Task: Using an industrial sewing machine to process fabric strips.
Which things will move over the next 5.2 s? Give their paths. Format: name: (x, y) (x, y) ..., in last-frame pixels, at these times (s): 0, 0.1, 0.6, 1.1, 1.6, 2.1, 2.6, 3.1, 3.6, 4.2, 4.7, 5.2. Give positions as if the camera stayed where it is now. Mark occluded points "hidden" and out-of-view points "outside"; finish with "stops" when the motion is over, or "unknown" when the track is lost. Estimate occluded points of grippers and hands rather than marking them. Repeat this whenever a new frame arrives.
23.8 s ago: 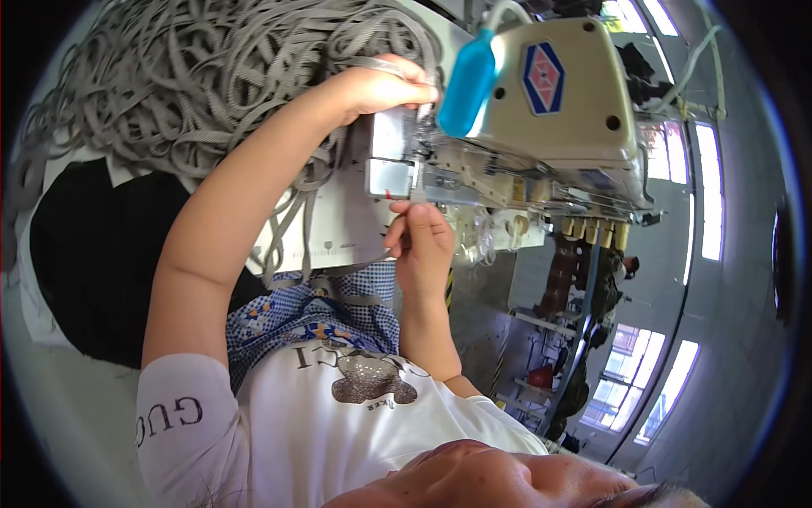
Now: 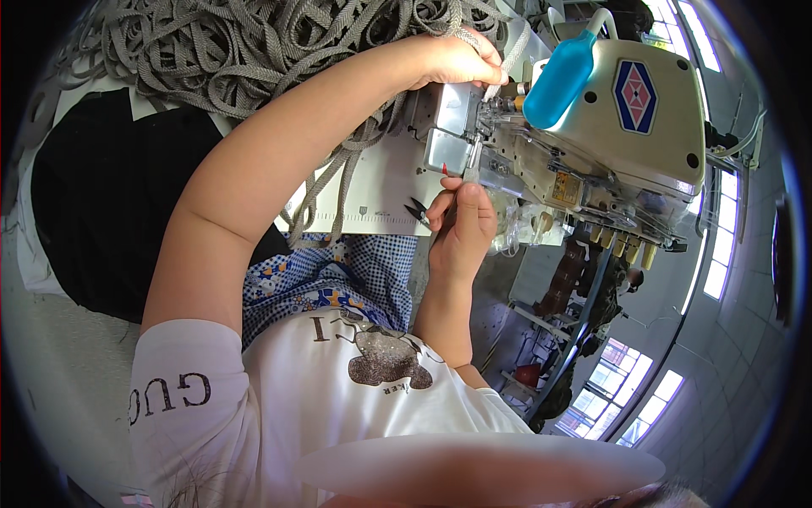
gray woven fabric strip: (472, 170) (469, 175) (456, 201) (443, 223) (435, 210) (440, 194) (468, 175) (471, 171) (472, 171) stops

